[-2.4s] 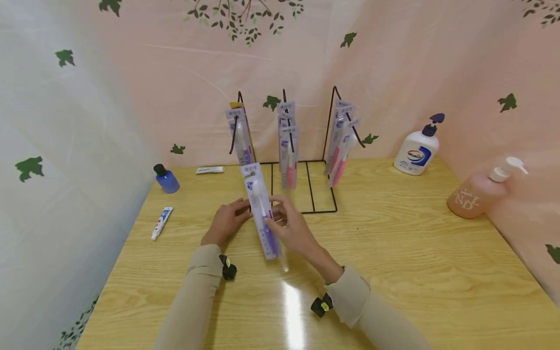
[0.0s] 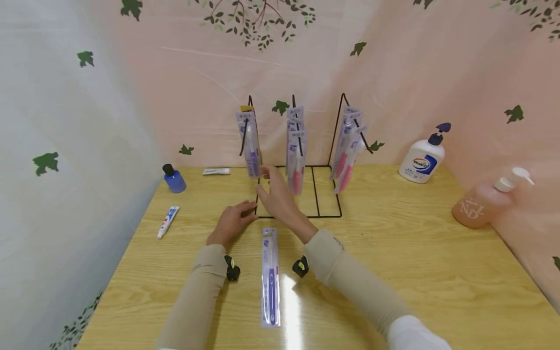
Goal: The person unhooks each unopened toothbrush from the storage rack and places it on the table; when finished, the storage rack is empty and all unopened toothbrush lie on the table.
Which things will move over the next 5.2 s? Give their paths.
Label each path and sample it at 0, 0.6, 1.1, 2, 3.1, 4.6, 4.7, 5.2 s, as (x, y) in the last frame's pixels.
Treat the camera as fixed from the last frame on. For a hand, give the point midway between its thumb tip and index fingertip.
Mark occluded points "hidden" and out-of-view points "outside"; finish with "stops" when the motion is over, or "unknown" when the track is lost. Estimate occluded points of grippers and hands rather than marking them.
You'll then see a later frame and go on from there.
packaged purple toothbrush: (249, 146) (249, 146) (246, 148) (250, 173) (248, 202) (289, 269) (289, 270) (290, 275)
right hand: (259, 176) (259, 153) (255, 146) (257, 163) (256, 192) (295, 252) (295, 253) (296, 258)

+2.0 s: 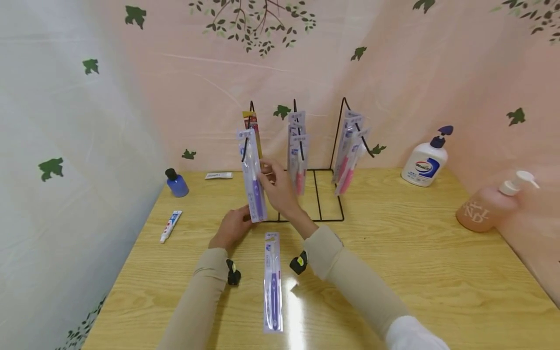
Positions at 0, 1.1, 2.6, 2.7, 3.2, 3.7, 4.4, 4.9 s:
packaged purple toothbrush: (252, 177) (249, 206) (291, 273) (291, 275) (293, 279) stops
blue toothbrush in yellow pack: (252, 124) (252, 124) (252, 124) (252, 124) (252, 124) (252, 124) (252, 124) (253, 143)
right hand: (258, 167) (257, 196) (297, 255) (297, 257) (298, 262) (291, 240) (260, 164) (257, 140)

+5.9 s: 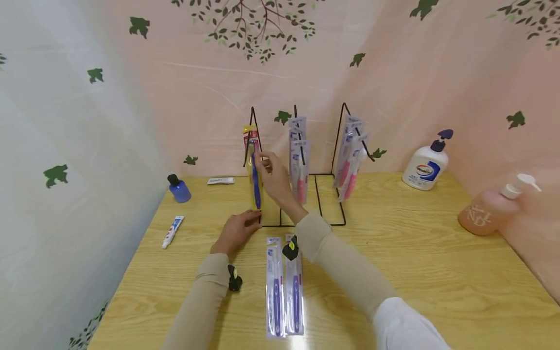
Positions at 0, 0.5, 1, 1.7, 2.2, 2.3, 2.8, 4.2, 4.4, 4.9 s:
blue toothbrush in yellow pack: (254, 169) (255, 195) (261, 213) (311, 256) (317, 276) (316, 278) (314, 285) stops
packaged pink toothbrush: (300, 172) (300, 172) (300, 172) (300, 172) (300, 172) (300, 172) (300, 172) (300, 176) (300, 184) (305, 202)
right hand: (257, 158) (258, 185) (264, 202) (313, 235) (319, 253) (319, 256) (316, 261) (305, 167) (307, 173) (311, 188)

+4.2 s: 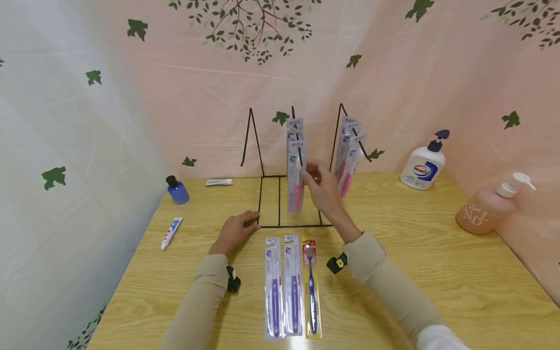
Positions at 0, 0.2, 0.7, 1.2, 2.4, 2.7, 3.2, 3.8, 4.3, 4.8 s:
packaged pink toothbrush: (297, 177) (298, 184) (303, 202) (319, 223) (333, 287) stops
packaged purple toothbrush: (295, 135) (295, 135) (295, 135) (295, 135) (295, 135) (295, 135) (295, 135) (296, 161) (298, 180) (304, 202)
right hand: (303, 168) (305, 173) (309, 189) (325, 206) (336, 261) (335, 250) (313, 200) (300, 158) (304, 168) (310, 191)

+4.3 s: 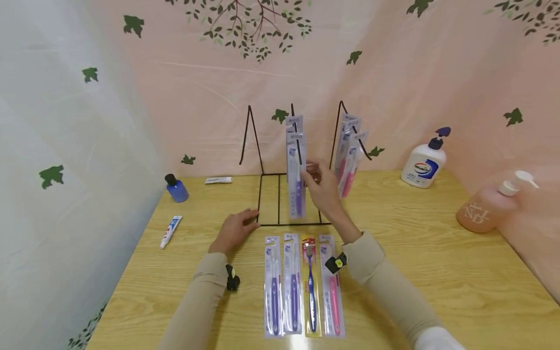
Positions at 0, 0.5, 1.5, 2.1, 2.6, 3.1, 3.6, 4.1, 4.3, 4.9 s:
packaged purple toothbrush: (297, 179) (304, 203) (359, 254) (359, 279) (356, 284) stops
packaged purple toothbrush: (295, 125) (295, 125) (295, 125) (295, 125) (295, 125) (295, 125) (295, 125) (295, 125) (292, 151) (296, 167)
right hand: (304, 166) (309, 189) (362, 233) (359, 257) (360, 262) (346, 244) (312, 196) (301, 154) (298, 148) (303, 159)

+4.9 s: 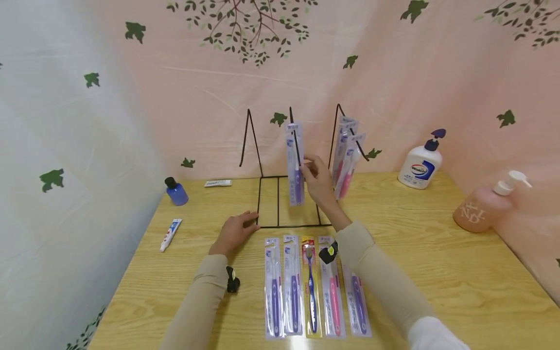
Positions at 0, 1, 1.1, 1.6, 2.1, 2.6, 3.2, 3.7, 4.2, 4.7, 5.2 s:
packaged purple toothbrush: (296, 165) (316, 207) (324, 209) (370, 231) (379, 277) (377, 284) stops
packaged pink toothbrush: (348, 168) (348, 168) (348, 168) (348, 168) (348, 168) (348, 168) (348, 168) (348, 168) (351, 172) (360, 191) (371, 204)
right hand: (302, 161) (324, 202) (332, 204) (375, 222) (378, 260) (379, 267) (373, 229) (365, 169) (359, 166) (369, 180) (379, 193)

